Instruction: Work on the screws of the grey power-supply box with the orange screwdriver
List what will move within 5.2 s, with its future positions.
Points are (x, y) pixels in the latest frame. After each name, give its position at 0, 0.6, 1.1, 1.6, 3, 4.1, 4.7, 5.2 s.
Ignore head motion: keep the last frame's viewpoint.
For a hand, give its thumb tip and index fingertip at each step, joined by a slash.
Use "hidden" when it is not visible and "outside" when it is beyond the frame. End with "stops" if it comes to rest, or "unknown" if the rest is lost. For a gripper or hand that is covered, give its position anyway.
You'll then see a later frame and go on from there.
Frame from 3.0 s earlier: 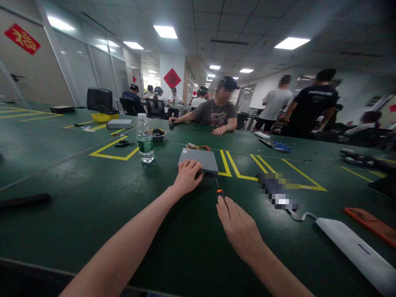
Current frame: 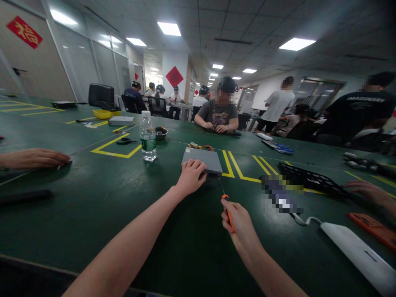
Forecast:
orange and black screwdriver: (225, 202) (217, 203) (217, 201) (214, 201) (212, 197) (215, 197) stops
left hand: (206, 175)/(207, 169) (205, 174)/(207, 169) (205, 175)/(207, 169) (209, 180)/(210, 178) (205, 172)/(210, 168) stops
right hand: (221, 196)/(225, 204) (214, 197)/(214, 206) (214, 195)/(217, 204) (215, 194)/(211, 198) (213, 223)/(207, 214) (215, 217)/(208, 207) (219, 215)/(210, 207) (215, 210)/(210, 207)

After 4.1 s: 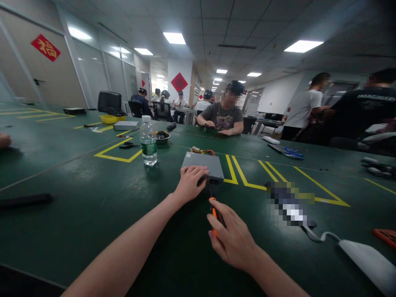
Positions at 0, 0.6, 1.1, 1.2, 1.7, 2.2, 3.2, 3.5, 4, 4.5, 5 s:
orange and black screwdriver: (213, 206) (214, 205) (213, 203) (213, 201) (214, 207) (218, 202) (217, 202) (225, 201) (247, 204) (253, 221) (234, 218)
right hand: (213, 229)/(205, 217) (218, 226)/(208, 218) (214, 220)/(208, 218) (214, 218)/(210, 214) (212, 221)/(206, 221) (215, 215)/(213, 215) (214, 213)/(216, 212) (224, 213)/(226, 205) (260, 198)/(263, 197) (246, 197)/(247, 198) (223, 198)/(220, 187)

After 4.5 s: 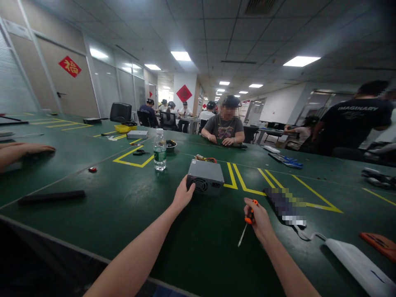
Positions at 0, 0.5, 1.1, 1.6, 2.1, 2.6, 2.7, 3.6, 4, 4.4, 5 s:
orange and black screwdriver: (249, 219) (233, 216) (235, 209) (233, 222) (231, 218) (232, 202) (230, 202) (222, 214) (218, 210) (218, 209) (225, 208)
left hand: (193, 183)/(190, 174) (194, 182)/(192, 175) (197, 182)/(190, 167) (197, 185)/(186, 169) (199, 190)/(189, 175) (192, 178)/(192, 176) (196, 180)/(197, 178) (207, 179)/(209, 172) stops
right hand: (243, 198)/(245, 200) (224, 198)/(222, 190) (228, 192)/(229, 184) (225, 199)/(227, 190) (223, 199)/(223, 192) (240, 195)/(237, 195) (239, 195)/(237, 196) (218, 224)/(223, 216) (215, 217)/(218, 211) (217, 217)/(219, 210) (229, 218)/(226, 210)

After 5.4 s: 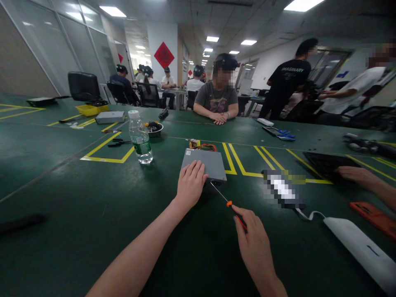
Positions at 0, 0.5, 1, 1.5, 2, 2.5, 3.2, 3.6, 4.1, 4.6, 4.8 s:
orange and black screwdriver: (231, 206) (231, 207) (229, 207) (218, 211) (215, 217) stops
left hand: (207, 175)/(206, 166) (210, 182)/(206, 166) stops
right hand: (239, 219)/(232, 209) (238, 220)/(232, 209) (235, 222)/(230, 210) (216, 228)/(214, 212) (215, 217)/(212, 220) (211, 216)/(211, 222) (217, 215)/(211, 216) (215, 216)/(214, 217) (216, 214)/(214, 218) (216, 214)/(214, 217) (216, 214)/(211, 215)

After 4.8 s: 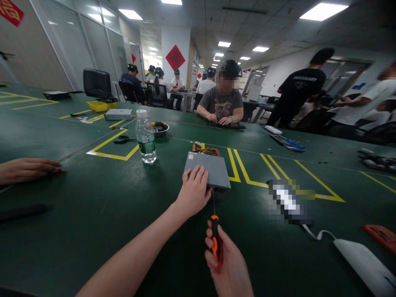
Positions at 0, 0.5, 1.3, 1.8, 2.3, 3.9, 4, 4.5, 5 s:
orange and black screwdriver: (215, 224) (215, 226) (231, 230) (231, 230) (235, 227) hidden (236, 225) (232, 226) (232, 226)
right hand: (218, 222)/(211, 223) (216, 222)/(210, 223) (232, 227)/(225, 231) (231, 227)/(226, 231) (232, 244)/(233, 226) unknown

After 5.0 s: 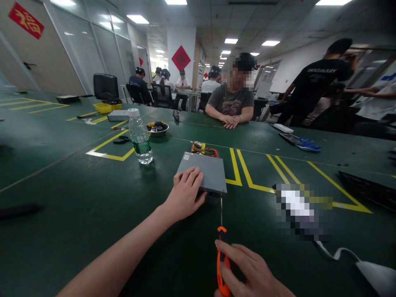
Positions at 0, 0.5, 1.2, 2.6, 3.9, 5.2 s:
orange and black screwdriver: (222, 238) (223, 237) (225, 238) (221, 239) (239, 240) (220, 246)
right hand: (223, 286)/(219, 266) (222, 284)/(220, 263) (220, 284)/(218, 266) (217, 286)/(212, 261) (233, 266)/(227, 250) (218, 292)/(211, 266)

